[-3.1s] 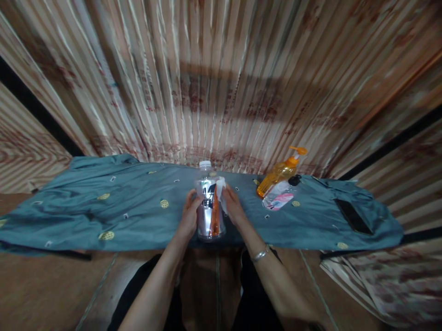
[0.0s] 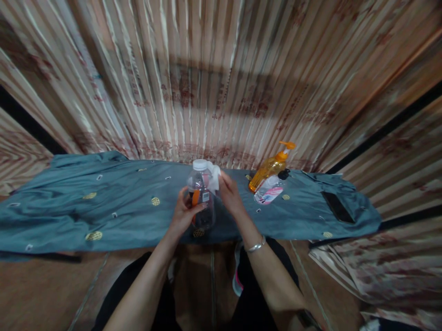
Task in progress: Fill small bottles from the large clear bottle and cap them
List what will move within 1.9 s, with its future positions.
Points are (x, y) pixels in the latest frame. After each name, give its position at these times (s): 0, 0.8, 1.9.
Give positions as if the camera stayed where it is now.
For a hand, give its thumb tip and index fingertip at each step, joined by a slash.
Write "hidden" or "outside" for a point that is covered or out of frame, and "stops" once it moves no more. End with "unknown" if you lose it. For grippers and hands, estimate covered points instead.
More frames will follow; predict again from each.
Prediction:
large clear bottle with orange label and white cap: (201, 197) hidden (178, 187)
crumpled white tissue: (214, 177) (267, 209) (230, 192)
right hand: (215, 175)/(207, 173) (265, 210)/(261, 207) (230, 204)/(224, 196)

